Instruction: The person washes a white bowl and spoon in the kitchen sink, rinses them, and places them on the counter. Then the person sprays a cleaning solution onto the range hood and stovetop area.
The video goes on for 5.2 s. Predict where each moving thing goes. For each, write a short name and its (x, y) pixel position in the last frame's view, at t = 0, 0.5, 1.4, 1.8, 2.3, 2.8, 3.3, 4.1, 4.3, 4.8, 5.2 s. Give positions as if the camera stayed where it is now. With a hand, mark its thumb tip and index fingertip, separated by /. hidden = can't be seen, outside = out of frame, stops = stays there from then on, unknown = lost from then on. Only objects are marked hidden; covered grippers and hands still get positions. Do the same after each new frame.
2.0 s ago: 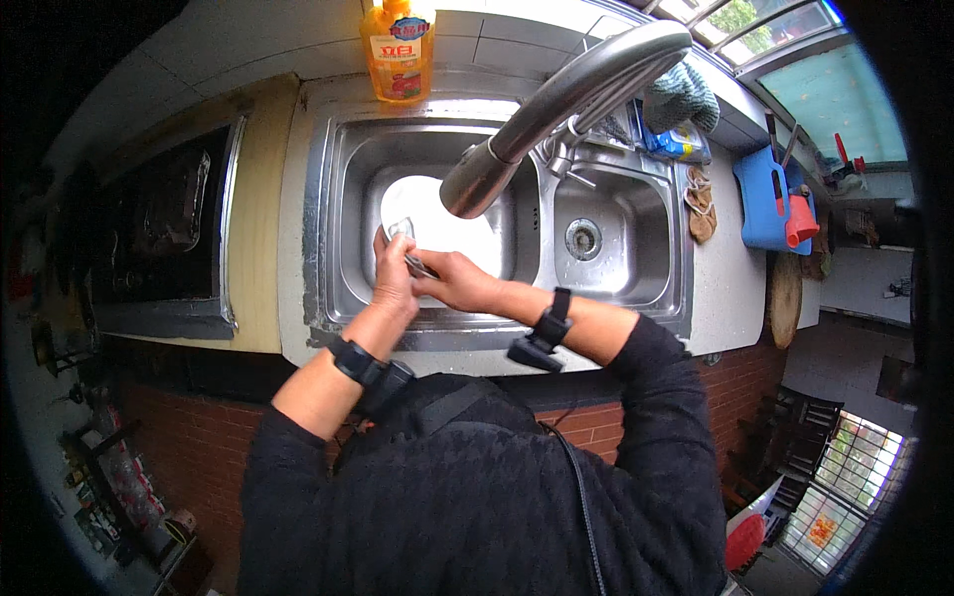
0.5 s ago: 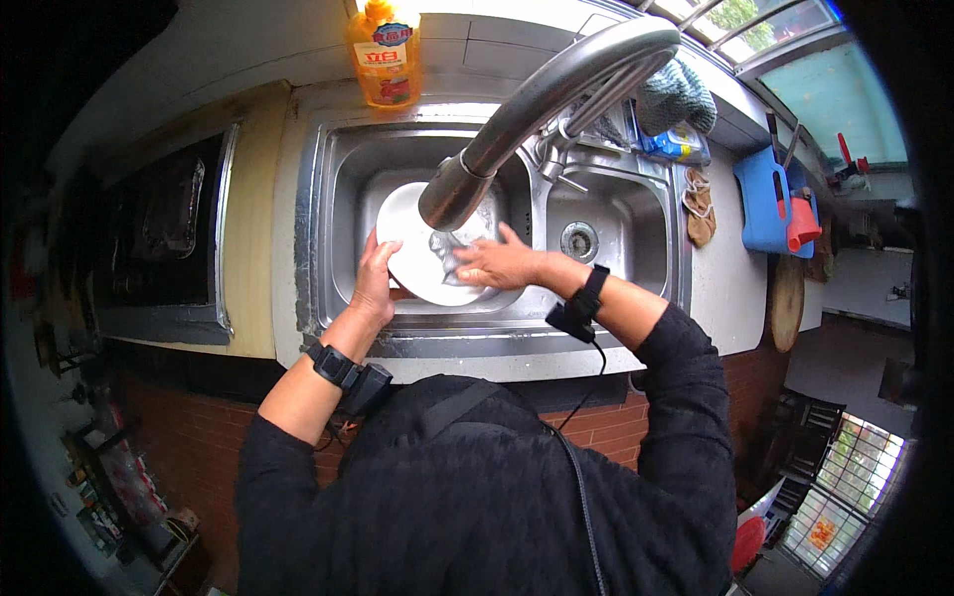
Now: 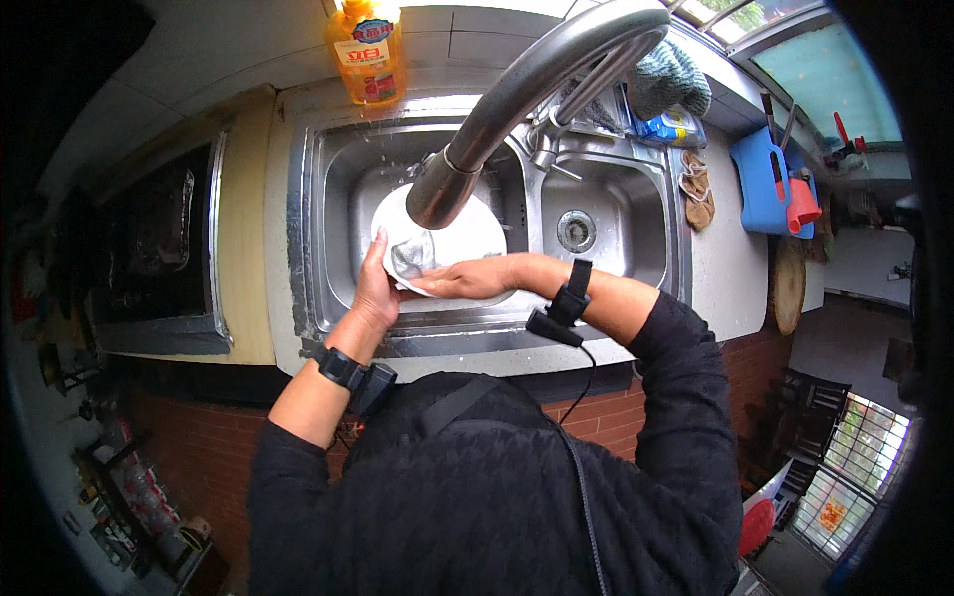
white bowl: (440, 241) (428, 228) (437, 229) (432, 202) (428, 221) (420, 218) (444, 234) (408, 225) (413, 208) (418, 220) (408, 215)
gray dishcloth: (416, 256) (442, 250) (523, 221) stops
left hand: (379, 228)/(411, 231) (393, 218)/(390, 213) (377, 228)/(401, 222) (389, 208)/(414, 202) (384, 226)/(386, 210) (379, 211)/(399, 215) (421, 213)/(410, 183) (381, 223)/(386, 207) (409, 232)/(414, 221) (396, 233)/(404, 218) (443, 256)/(446, 249)
right hand: (431, 293)/(413, 276) (428, 280)/(408, 269) (558, 233)/(566, 215) (463, 263)/(454, 251) (420, 276)/(413, 266) (435, 263)/(426, 258) (453, 249)/(442, 246) (466, 219)/(450, 216) (418, 248)/(406, 210) (459, 195)/(416, 214) (465, 215)/(428, 238)

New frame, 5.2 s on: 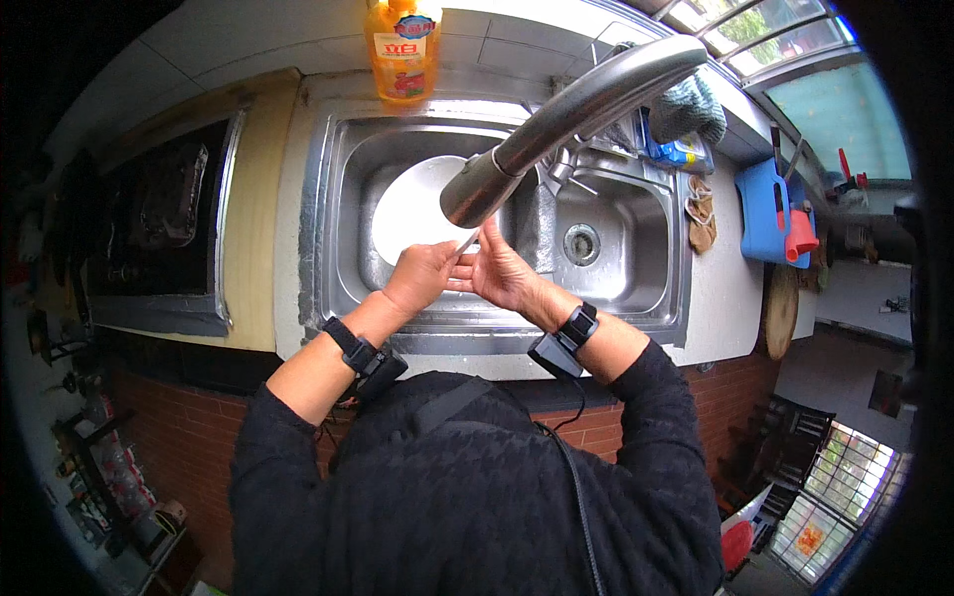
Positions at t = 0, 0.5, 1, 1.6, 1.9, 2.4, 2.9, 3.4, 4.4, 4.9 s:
white bowl: (426, 213) (451, 237) (436, 235) (410, 216) (389, 207) (280, 220) (263, 223) (258, 209) stops
metal spoon: hidden hidden hidden (450, 238) (450, 238) (450, 238) (450, 238) (445, 243) (484, 227) hidden
left hand: (458, 256)/(460, 251) (412, 242)/(391, 199) (418, 241)/(391, 196) (417, 252)/(370, 178) (390, 238)/(336, 177) (263, 266)/(269, 249) (271, 280)/(272, 267) (273, 257)/(283, 256) (470, 255)/(478, 256) (445, 201)/(441, 209)
right hand: (485, 219)/(443, 238) (490, 267)/(480, 269) (484, 258)/(480, 248) (586, 179)/(571, 182) (582, 176)/(568, 179) (475, 218)/(477, 222) (485, 246)/(484, 245) (477, 248)/(482, 251) (534, 189)/(521, 197) (557, 185)/(559, 178)

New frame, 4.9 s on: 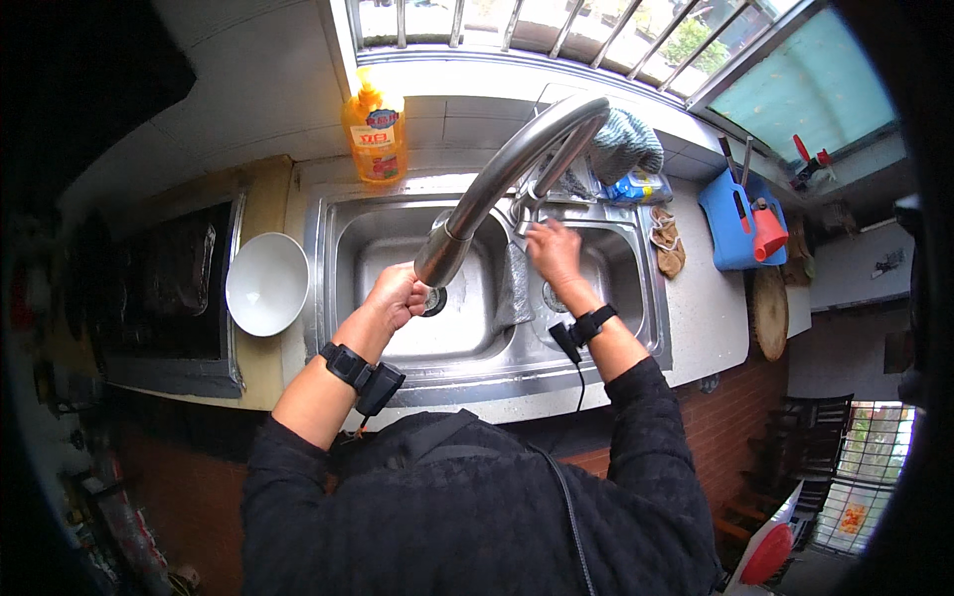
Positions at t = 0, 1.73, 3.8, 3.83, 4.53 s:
left hand: (425, 268)/(422, 275) (410, 332)/(405, 341) (424, 284)/(418, 269) (422, 282)/(419, 270) (436, 275)/(444, 262)
right hand: (525, 240)/(526, 234) (431, 267)/(418, 276) (444, 324)/(441, 342) (442, 322)/(442, 343) (476, 283)/(476, 272)

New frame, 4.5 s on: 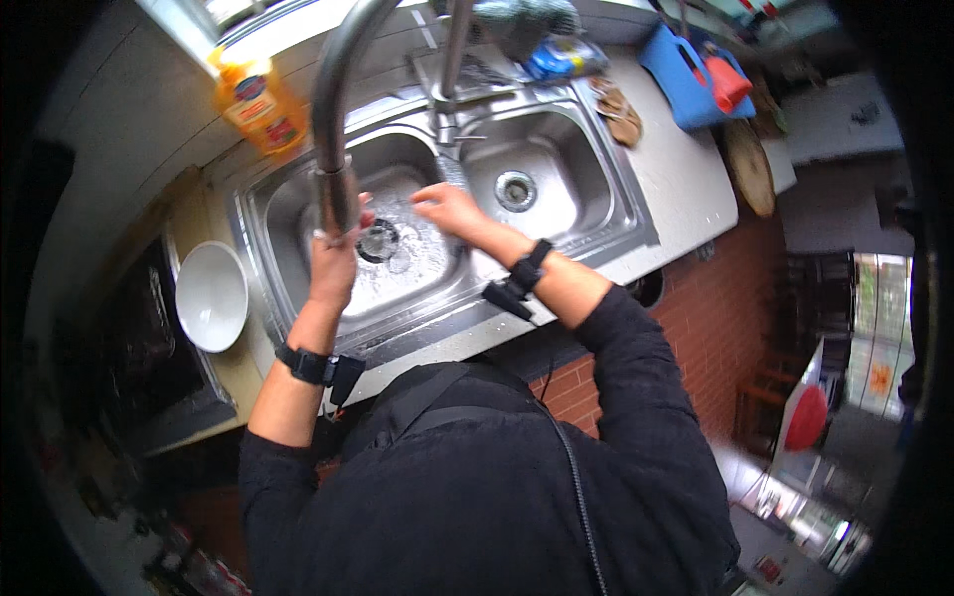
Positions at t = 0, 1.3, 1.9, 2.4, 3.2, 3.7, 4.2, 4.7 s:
white bowl: (212, 297) (212, 297) (212, 297) (250, 284) (295, 283) (520, 316) (710, 354) (799, 328)
metal spoon: hidden (411, 224) (378, 227) (392, 232) (392, 271) (612, 382) (724, 384) (791, 342)
left hand: (358, 219)/(364, 202) (334, 239)/(321, 251) (254, 287)/(290, 261) (300, 287)/(304, 273) (285, 316)/(291, 299) (433, 326)/(438, 298) (652, 336)/(646, 320) (761, 306)/(756, 301)
right hand: (412, 210)/(410, 200) (423, 237)/(437, 236) (399, 251)/(396, 257) (407, 255)/(405, 264) (402, 288)/(407, 287) (600, 389)/(603, 387) (731, 386)/(732, 382) (801, 340)/(797, 339)

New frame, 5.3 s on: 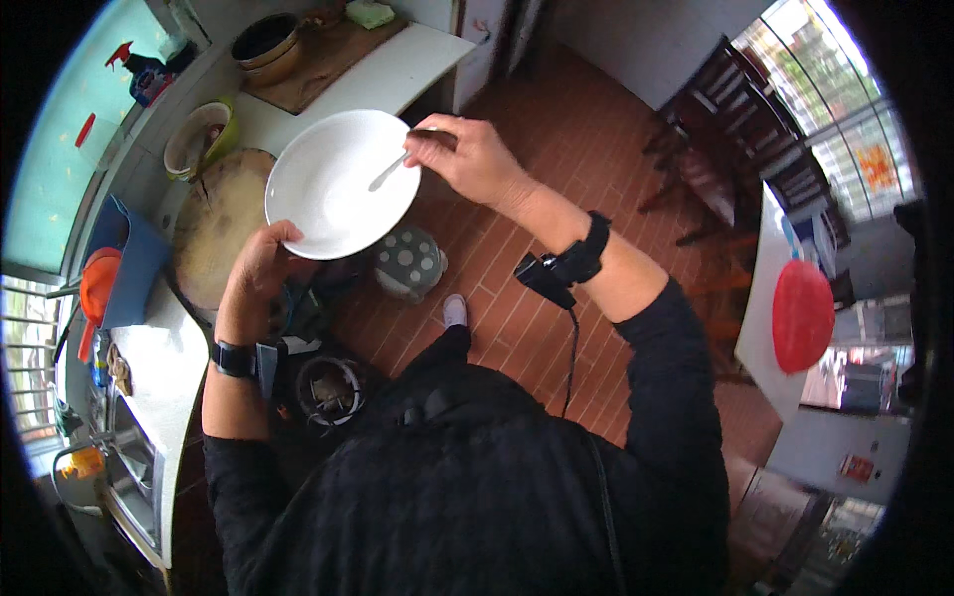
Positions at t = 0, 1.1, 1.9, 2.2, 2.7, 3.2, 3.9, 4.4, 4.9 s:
white bowl: (343, 183) outside (303, 1) (342, 3) outside outside outside outside hidden
metal spoon: (410, 155) outside outside hidden hidden hidden hidden hidden hidden
left hand: (296, 236)/(310, 222) (322, 28)/(321, 34) (305, 50)/(305, 54) (327, 54)/(327, 57) (476, 19)/(478, 27) (525, 24)/(522, 31) (541, 25)/(540, 28) outside/(545, 0) (519, 1)/(512, 8)
right hand: (408, 143)/(407, 144) outside outside outside outside outside (598, 9)/(600, 9) (546, 8)/(540, 4) outside

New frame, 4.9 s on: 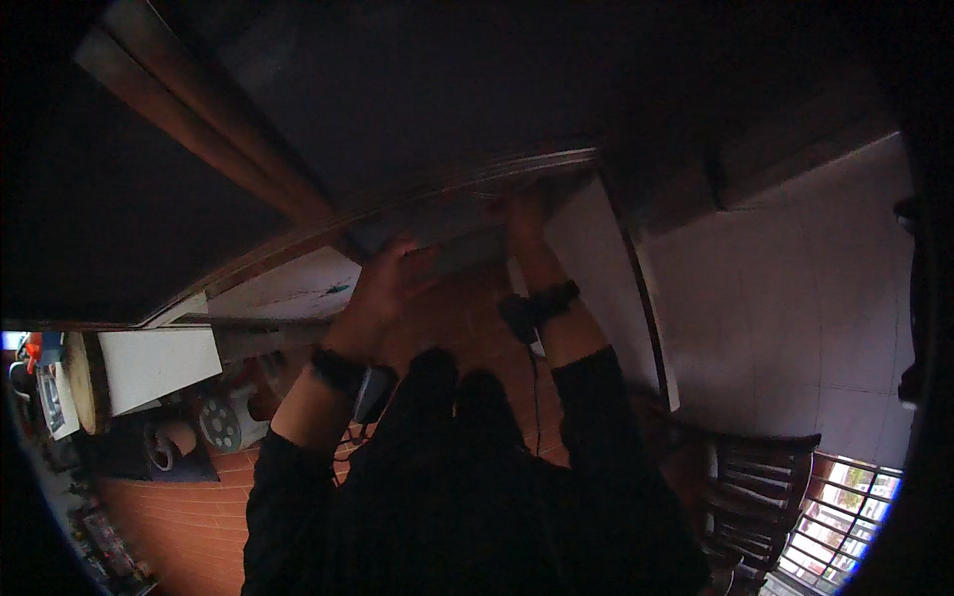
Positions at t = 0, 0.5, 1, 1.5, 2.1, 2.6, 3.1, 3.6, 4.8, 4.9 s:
white cabinet door: (604, 280) (604, 280) (604, 280) (585, 349) (489, 320) (495, 328) hidden hidden hidden hidden
left hand: (405, 238)/(412, 232) (410, 228)/(418, 229) (477, 255)/(480, 251) (510, 409)/(494, 418) (333, 359)/(322, 334) (262, 456)/(282, 437) outside outside (135, 587)/(142, 593) (123, 578)/(129, 584)
right hand: (496, 188)/(499, 174) (502, 175)/(501, 165) (546, 301)/(541, 278) (639, 388)/(639, 357) (468, 297)/(458, 268) (401, 371)/(378, 357) outside outside/(174, 589) (96, 537)/(99, 531) (88, 529)/(92, 524)

